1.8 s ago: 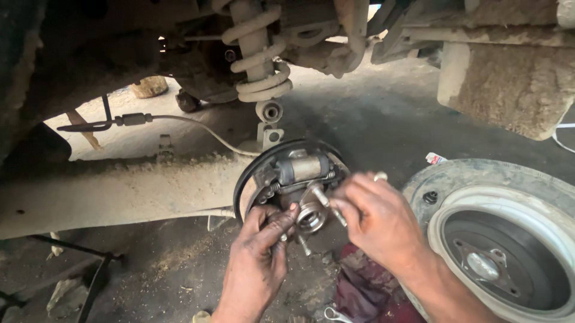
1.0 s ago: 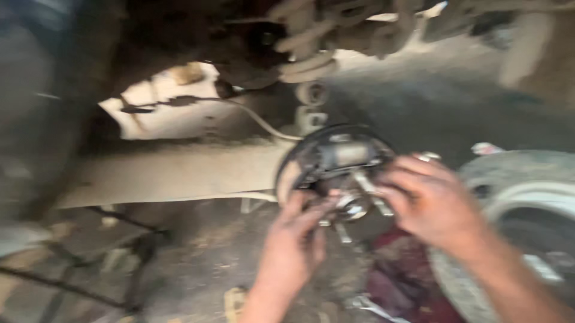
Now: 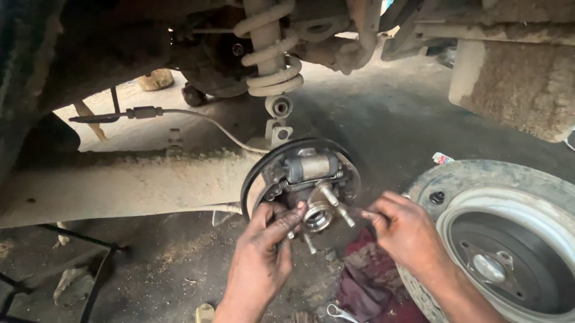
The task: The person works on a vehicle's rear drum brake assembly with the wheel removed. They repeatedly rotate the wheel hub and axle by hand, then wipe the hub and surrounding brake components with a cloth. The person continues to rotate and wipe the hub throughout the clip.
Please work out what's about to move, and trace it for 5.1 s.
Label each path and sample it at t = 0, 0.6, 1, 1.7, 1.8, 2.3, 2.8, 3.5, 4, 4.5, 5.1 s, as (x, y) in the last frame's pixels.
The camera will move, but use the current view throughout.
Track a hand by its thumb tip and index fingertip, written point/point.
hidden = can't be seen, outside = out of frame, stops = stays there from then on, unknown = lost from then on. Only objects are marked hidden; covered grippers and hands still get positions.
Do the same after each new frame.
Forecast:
brown sandpaper strip: (356, 210) (340, 203) (339, 202) (341, 199) (365, 203) (365, 210) (349, 215) (360, 207) (363, 202) (367, 208) (363, 208)
left hand: (286, 240)/(304, 205) (284, 235)/(301, 204) (283, 236)/(300, 204) (285, 240)/(299, 206) (289, 245)/(296, 216) (321, 261)/(306, 201) (284, 246)/(299, 196) (281, 251)/(294, 189) stops
right hand: (363, 207)/(368, 206) (352, 209)/(351, 205) (354, 209)/(351, 206) (371, 209)/(360, 201) (378, 205)/(371, 194) (350, 206)/(351, 201) (333, 212)/(340, 211) (348, 204)/(370, 196) (346, 207)/(375, 187) stops

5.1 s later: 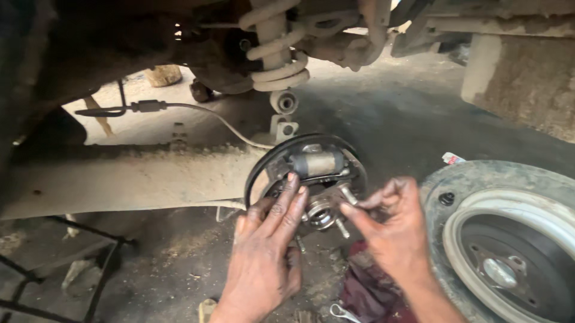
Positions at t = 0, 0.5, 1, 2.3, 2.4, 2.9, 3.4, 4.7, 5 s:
brown sandpaper strip: (368, 211) (381, 205) (371, 203) (354, 246) (382, 213) (378, 213) (374, 196) (369, 205) (351, 223)
left hand: (284, 255)/(299, 190) (292, 252)/(301, 191) (290, 252)/(300, 193) (284, 252)/(300, 197) (281, 254)/(298, 197) (281, 254)/(297, 196) (282, 255)/(289, 219) (296, 252)/(322, 199) (303, 262)/(316, 202)
right hand: (351, 209)/(381, 194) (360, 203)/(377, 185) (357, 205)/(355, 193) (365, 236)/(364, 232) (369, 218)/(369, 213) (361, 216)/(363, 214) (375, 200)/(375, 194) (364, 202)/(367, 195) (346, 219)/(348, 213)

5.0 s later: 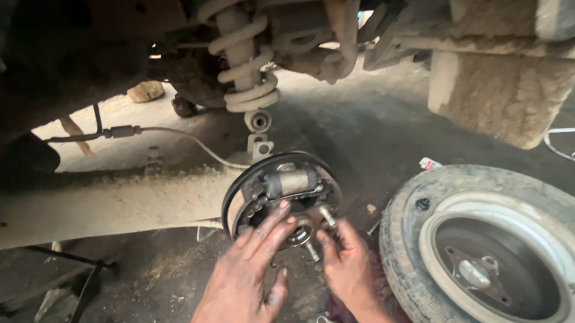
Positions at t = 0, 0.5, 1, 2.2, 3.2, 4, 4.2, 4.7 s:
brown sandpaper strip: (331, 233) (346, 222) (341, 229) (337, 224) (337, 243) (330, 245) stops
left hand: (282, 277)/(290, 217) (283, 269)/(288, 217) stops
right hand: (326, 230)/(327, 224) (332, 220)/(336, 214) (325, 225)/(331, 221) (330, 226)/(359, 219) (323, 243)/(343, 224) (320, 238)/(322, 233) (321, 242)/(321, 236) (322, 243)/(322, 236)

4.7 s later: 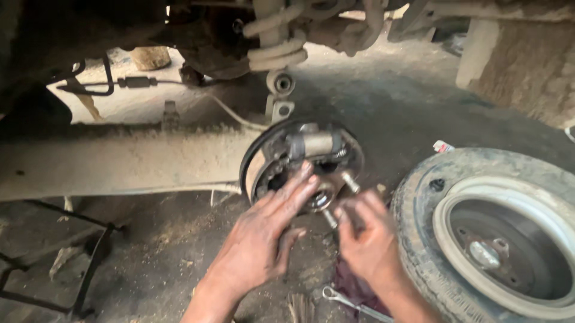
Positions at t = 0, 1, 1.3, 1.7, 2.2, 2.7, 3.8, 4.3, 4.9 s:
brown sandpaper strip: (349, 219) (351, 218) (367, 206) (362, 217) (368, 193) (364, 192) (350, 199) (352, 197) (347, 200)
left hand: (297, 237)/(312, 179) (302, 241)/(307, 188) (303, 242)/(308, 188) (303, 241)/(308, 189) (307, 245)/(292, 198) (301, 244)/(291, 200) (312, 239)/(294, 212) (310, 235)/(304, 179) (297, 228)/(311, 172)
right hand: (338, 216)/(339, 209) (344, 218)/(345, 213) (352, 209)/(354, 203) (352, 211)/(354, 209) (362, 200)/(363, 194) (359, 195)/(361, 194) (342, 197)/(341, 192) (348, 201)/(347, 199) (341, 199)/(344, 203)

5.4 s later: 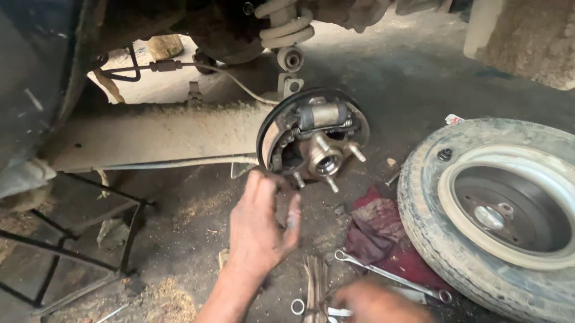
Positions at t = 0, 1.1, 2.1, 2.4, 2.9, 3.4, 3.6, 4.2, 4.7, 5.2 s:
wheel hub with studs: (325, 161) (316, 160) (313, 157) (319, 164) (315, 159) (316, 163) (316, 166) (320, 161) stops
grey cloth: hidden (341, 148) (321, 167) (359, 194) (339, 168) (464, 204) (403, 192) (339, 180) (346, 178) (335, 158)
left hand: (299, 201)/(287, 181) (305, 196)/(296, 169) (294, 182)/(287, 145) (302, 199)/(297, 169) (300, 191)/(295, 180) (298, 197)/(294, 185) (303, 202)/(297, 189) (304, 212)/(308, 160) (318, 208)/(295, 177) (301, 197)/(295, 178)
right hand: (357, 312)/(351, 297) (328, 165)/(339, 153) (318, 193)/(319, 183) (375, 181)/(370, 179) (321, 184)/(335, 169) (505, 155)/(478, 156) (417, 175)/(411, 170) (334, 194)/(344, 183) (357, 195)/(361, 181) (337, 176)/(348, 163)

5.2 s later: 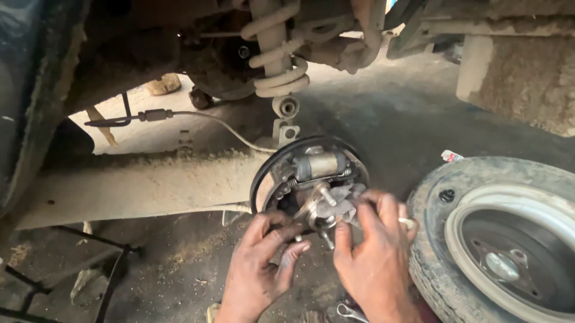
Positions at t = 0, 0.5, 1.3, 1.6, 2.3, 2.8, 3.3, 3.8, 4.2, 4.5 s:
grey cloth: (339, 205) (355, 216) (356, 242) (374, 250) (359, 244) (329, 251) (337, 224) (371, 222) (305, 268) (377, 248)
left hand: (304, 248)/(297, 228) (303, 248)/(297, 236) (304, 250)/(296, 240) (303, 249)/(299, 234) (307, 249)/(299, 238) (304, 258)/(308, 192) (307, 256)/(310, 194) (314, 258)/(303, 204) (306, 254)/(289, 215) (302, 252)/(296, 223)
right hand: (342, 225)/(353, 211) (369, 208)/(367, 210) (357, 198)/(356, 197) (388, 218)/(377, 218) (371, 211)/(374, 204) (351, 238)/(347, 225) (331, 227)/(338, 207) (370, 226)/(368, 217) (332, 262)/(325, 249) (367, 252)/(363, 236)

